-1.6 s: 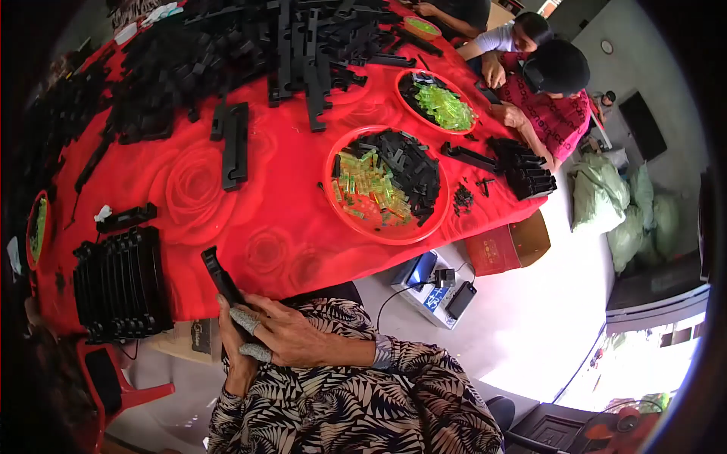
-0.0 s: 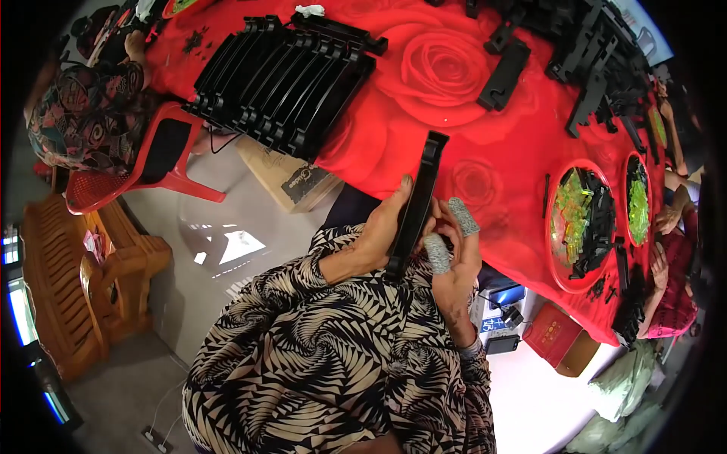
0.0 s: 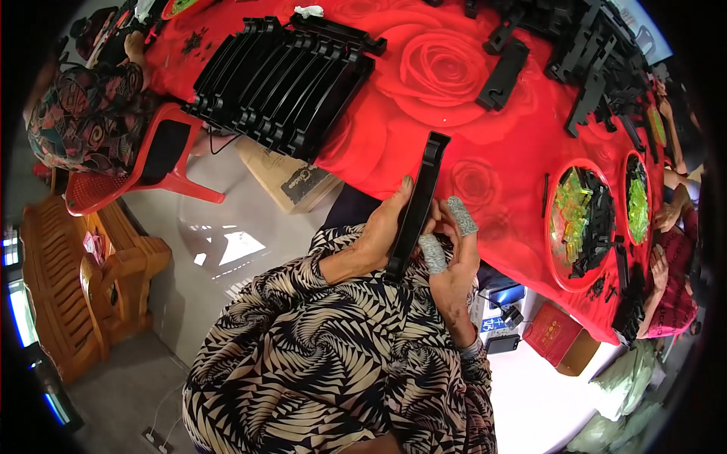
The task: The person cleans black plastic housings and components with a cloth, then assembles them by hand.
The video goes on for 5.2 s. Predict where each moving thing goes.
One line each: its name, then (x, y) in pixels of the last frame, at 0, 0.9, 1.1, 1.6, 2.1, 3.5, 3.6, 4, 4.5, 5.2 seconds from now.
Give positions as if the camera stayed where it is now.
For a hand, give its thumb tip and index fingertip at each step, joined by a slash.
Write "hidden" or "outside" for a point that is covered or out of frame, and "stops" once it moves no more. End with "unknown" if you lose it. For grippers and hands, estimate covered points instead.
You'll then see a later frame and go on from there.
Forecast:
black plastic housing: (417, 204) (423, 194) (421, 191) (423, 209) (406, 179) (415, 195) (411, 191) (431, 173) (438, 173) (434, 168)
left hand: (400, 174)/(433, 217) (400, 186)/(426, 224) (402, 188)/(425, 221) (410, 180)/(432, 225) (390, 171)/(434, 185) (415, 198)/(438, 178) (416, 196)/(438, 177) (438, 178)/(446, 164) (435, 177)/(448, 166) (438, 171)/(450, 164)
right hand: (422, 238)/(452, 204) (384, 262)/(417, 215) (387, 259)/(429, 210) (459, 232)/(476, 206) (421, 237)/(440, 206) (416, 236)/(423, 228) (414, 234)/(422, 226) (420, 251)/(430, 224) (417, 241)/(428, 204) (410, 235)/(419, 200)

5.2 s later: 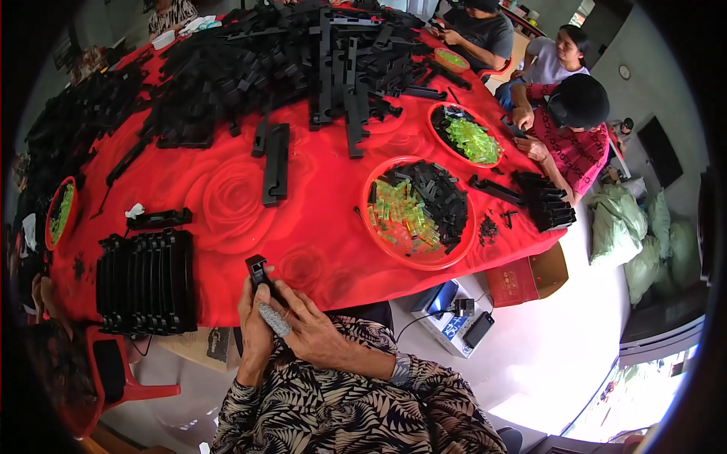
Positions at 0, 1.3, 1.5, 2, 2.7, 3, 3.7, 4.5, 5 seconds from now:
black plastic housing: (262, 281) (269, 281) (262, 280) (263, 291) (274, 283) (276, 288) (283, 287) (288, 299) (275, 289)
left hand: (262, 283)/(272, 270) (263, 279)/(282, 274) (257, 282)/(269, 276) (276, 311)/(261, 289) (289, 317)/(276, 302) (285, 313)/(278, 305) (292, 319)/(265, 297) (299, 337)/(265, 303) (278, 308)/(248, 273)
right hand: (286, 335)/(271, 309) (291, 328)/(276, 305) (292, 333)/(273, 307) (304, 336)/(271, 298) (296, 330)/(268, 301) (297, 320)/(287, 297) (294, 314)/(287, 304) (296, 311)/(283, 303) (295, 306)/(282, 310)

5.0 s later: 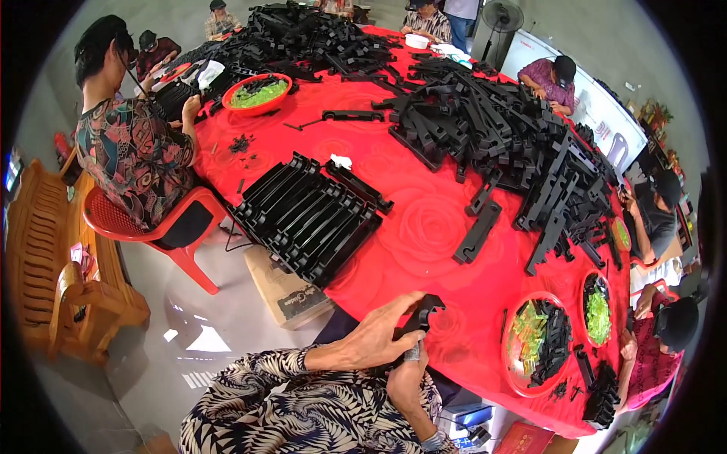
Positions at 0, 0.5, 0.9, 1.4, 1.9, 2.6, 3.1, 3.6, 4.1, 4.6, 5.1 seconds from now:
black plastic housing: (418, 319) (416, 313) (419, 316) (415, 318) (405, 318) (383, 319) (388, 326) (392, 326) (394, 328) (366, 292) (402, 310)
left hand: (420, 335)/(418, 294) (421, 331)/(416, 284) (425, 333)/(424, 282) (421, 336)/(417, 287) (411, 332)/(409, 292) (387, 274)/(403, 275) (406, 303)/(412, 292) (408, 309)/(412, 296) (409, 319)/(411, 302) (327, 228)/(358, 224) (352, 273)/(366, 284)
right hand: (412, 340)/(399, 334) (412, 335)/(399, 329) (413, 339)/(400, 328) (412, 342)/(397, 332) (405, 340)/(393, 326) (379, 338)/(377, 322) (390, 335)/(380, 325) (389, 338)/(378, 323) (389, 341)/(379, 328) (375, 356)/(391, 325) (463, 321)/(465, 304)

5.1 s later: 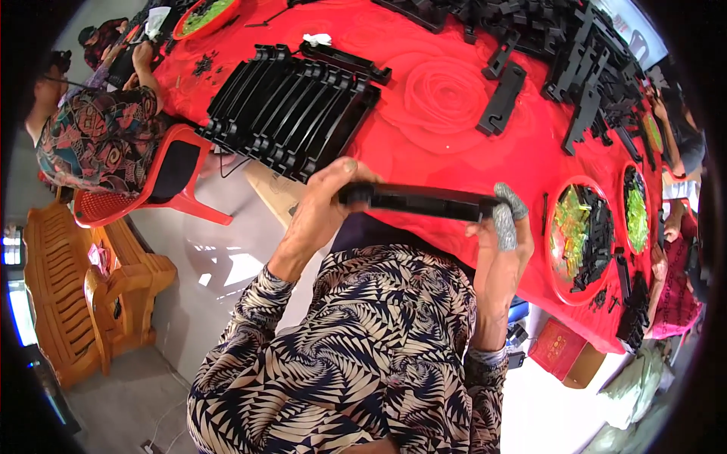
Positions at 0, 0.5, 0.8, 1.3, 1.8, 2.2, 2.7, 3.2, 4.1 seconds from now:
black plastic housing: (420, 202) (444, 212) (433, 191) (452, 204) (462, 213) (464, 215) (467, 220) (465, 218) (424, 196)
left hand: (348, 163)/(370, 175) (420, 212)/(445, 249) (413, 194)/(438, 225) (427, 226)/(435, 210) (432, 230)/(441, 227) (433, 227)/(439, 235) (441, 234)/(439, 239) (438, 222)/(448, 233) (401, 199)/(431, 224)
right hand: (499, 213)/(499, 189) (483, 178)/(488, 157) (459, 200)/(454, 183) (458, 214)/(440, 199) (463, 219)/(449, 202) (464, 219)/(448, 204) (471, 222)/(445, 213) (465, 220)/(451, 202) (421, 230)/(432, 201)

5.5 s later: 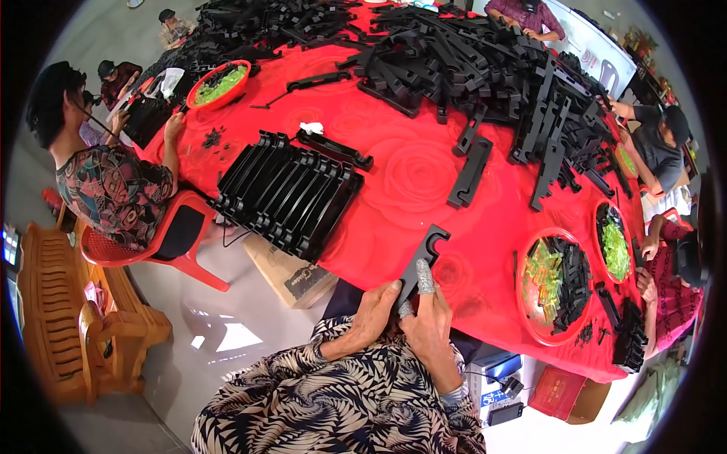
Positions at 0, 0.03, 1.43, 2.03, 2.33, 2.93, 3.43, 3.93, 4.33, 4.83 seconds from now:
black plastic housing: (417, 267) (417, 267) (419, 272) (387, 259) (397, 255) (415, 267) (423, 267) (422, 266) (296, 176) (260, 177)
left hand: (394, 283)/(398, 293) (393, 283)/(398, 292) (397, 281)/(408, 306) (370, 258)/(397, 273) (405, 292)/(399, 277) (407, 295)/(399, 266) (411, 291)/(407, 273) (404, 291)/(399, 287) (291, 205)/(289, 206) (263, 194)/(258, 196)
right hand: (404, 298)/(421, 264) (405, 297)/(422, 264) (408, 301)/(432, 265) (422, 295)/(440, 270) (445, 285)/(455, 268) (453, 284)/(454, 273) (453, 287)/(455, 282) (451, 293)/(451, 281) (453, 289)/(453, 276) (453, 286)/(454, 278)

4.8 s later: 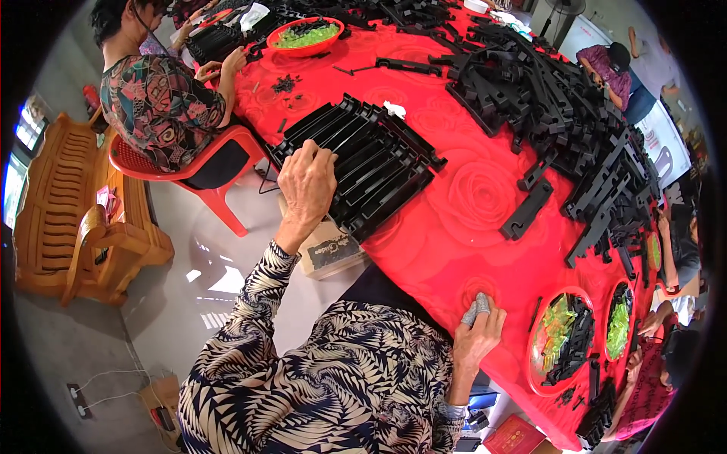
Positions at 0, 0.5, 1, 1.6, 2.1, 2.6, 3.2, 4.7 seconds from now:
black plastic housing: (338, 138) (344, 139) (374, 168) stops
black plastic housing with slot: (528, 210) (528, 210) (528, 210) (528, 210) (523, 211) (517, 230) (508, 262) (476, 255)
black plastic housing: (524, 207) (524, 207) (524, 207) (524, 207) (520, 207) (515, 226) (503, 244) (522, 252)
left hand: (333, 156)/(327, 156) (333, 157)/(328, 157) (370, 180)/(369, 168) (505, 242)/(512, 206) (498, 236)/(497, 207) (474, 250)/(488, 231) (470, 282)/(474, 263) (436, 304)/(460, 266)
right hand: (478, 309)/(482, 302) (479, 308)/(482, 304) (469, 317)/(478, 302) (465, 311)/(474, 302) (465, 311)/(473, 303) (465, 316)/(473, 307) (494, 302)/(508, 291) (510, 291)/(526, 279)

